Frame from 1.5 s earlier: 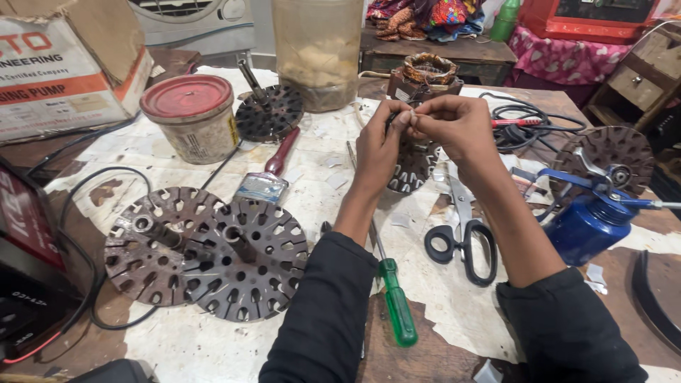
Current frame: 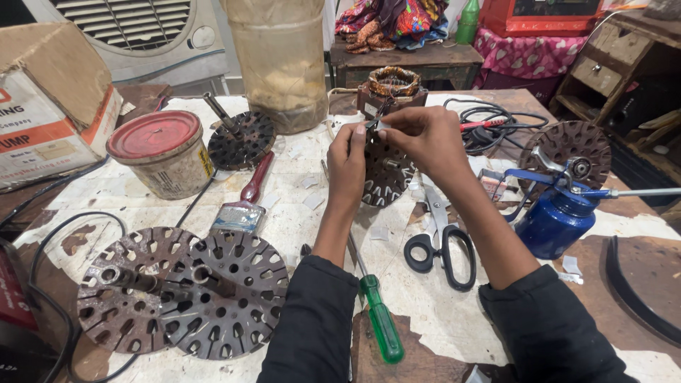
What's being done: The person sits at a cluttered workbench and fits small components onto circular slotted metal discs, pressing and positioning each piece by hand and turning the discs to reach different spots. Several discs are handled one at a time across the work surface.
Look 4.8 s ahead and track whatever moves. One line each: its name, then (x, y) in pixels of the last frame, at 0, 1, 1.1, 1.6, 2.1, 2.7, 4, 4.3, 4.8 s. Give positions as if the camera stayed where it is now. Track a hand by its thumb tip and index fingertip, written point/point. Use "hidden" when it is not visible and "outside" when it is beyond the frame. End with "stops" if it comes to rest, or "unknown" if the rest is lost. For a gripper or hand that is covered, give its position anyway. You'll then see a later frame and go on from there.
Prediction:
left hand: (359, 126)/(372, 126) (372, 127)/(378, 129) (372, 128)/(379, 129) (374, 127)/(381, 129) (377, 128)/(384, 130) (375, 129)/(384, 127) (382, 127)/(376, 121) (384, 125)/(377, 122) (368, 118)/(380, 117)

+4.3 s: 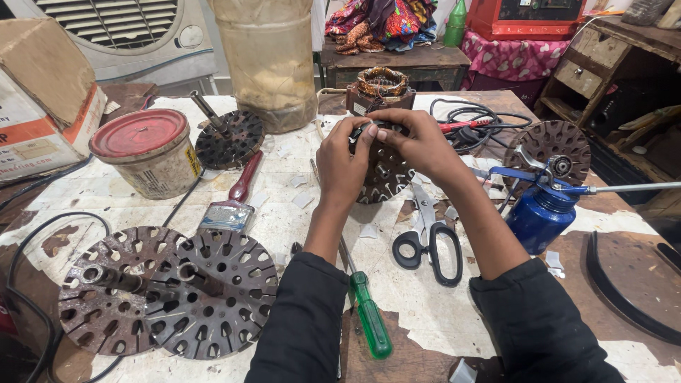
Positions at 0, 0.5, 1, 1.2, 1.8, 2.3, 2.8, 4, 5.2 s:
left hand: (373, 125)/(366, 122) (357, 118)/(369, 117) (342, 126)/(357, 121) (347, 132)/(362, 117) (356, 135)/(371, 122) (355, 137)/(368, 122) (354, 138)/(369, 121) (356, 130)/(370, 116) (355, 142)/(368, 115)

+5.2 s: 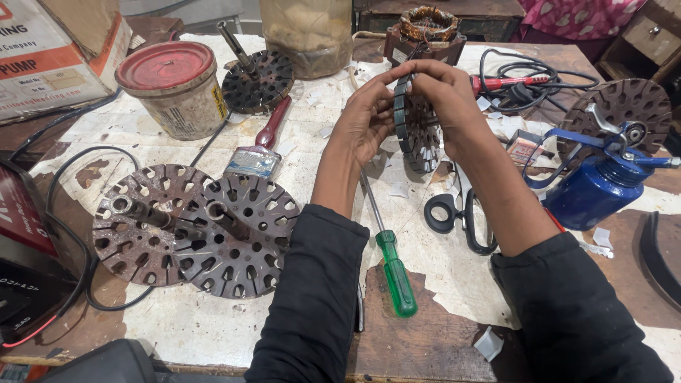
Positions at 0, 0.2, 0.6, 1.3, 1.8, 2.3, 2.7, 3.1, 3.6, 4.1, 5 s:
left hand: (389, 95)/(406, 65) (388, 99)/(407, 67) (402, 79)/(408, 70) (406, 89)/(404, 74) (415, 79)/(403, 79) (391, 75)/(397, 79) (396, 81)/(398, 83) (402, 80)/(399, 82) stops
right hand: (414, 85)/(399, 75) (416, 89)/(399, 75) (420, 85)/(403, 70) (425, 90)/(424, 67) (424, 87)/(430, 67) (430, 80)/(432, 67) (427, 83)/(426, 68) stops

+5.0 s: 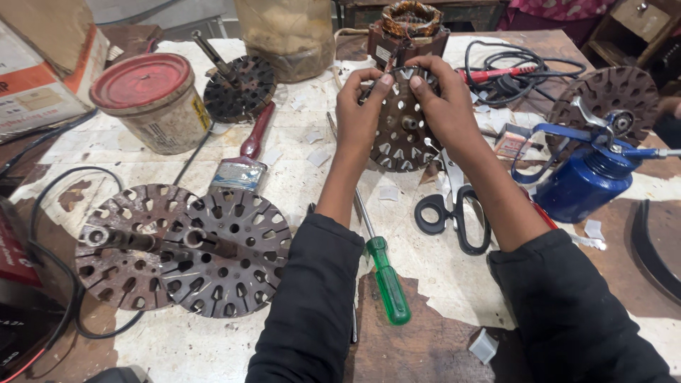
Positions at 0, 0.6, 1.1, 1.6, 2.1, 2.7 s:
slotted metal stator disc with white inserts: (404, 120) (403, 120) (404, 121) (406, 120) (407, 120) (407, 139)
left hand: (389, 78)/(385, 78) (385, 79)/(382, 80) (387, 78)/(385, 78) (390, 78)/(386, 80) (395, 75)/(387, 61) (396, 137)/(376, 111)
right hand: (412, 81)/(411, 65) (410, 83)/(410, 65) (414, 83)/(414, 62) (415, 85)/(417, 62) (415, 86)/(416, 62) (407, 127)/(416, 91)

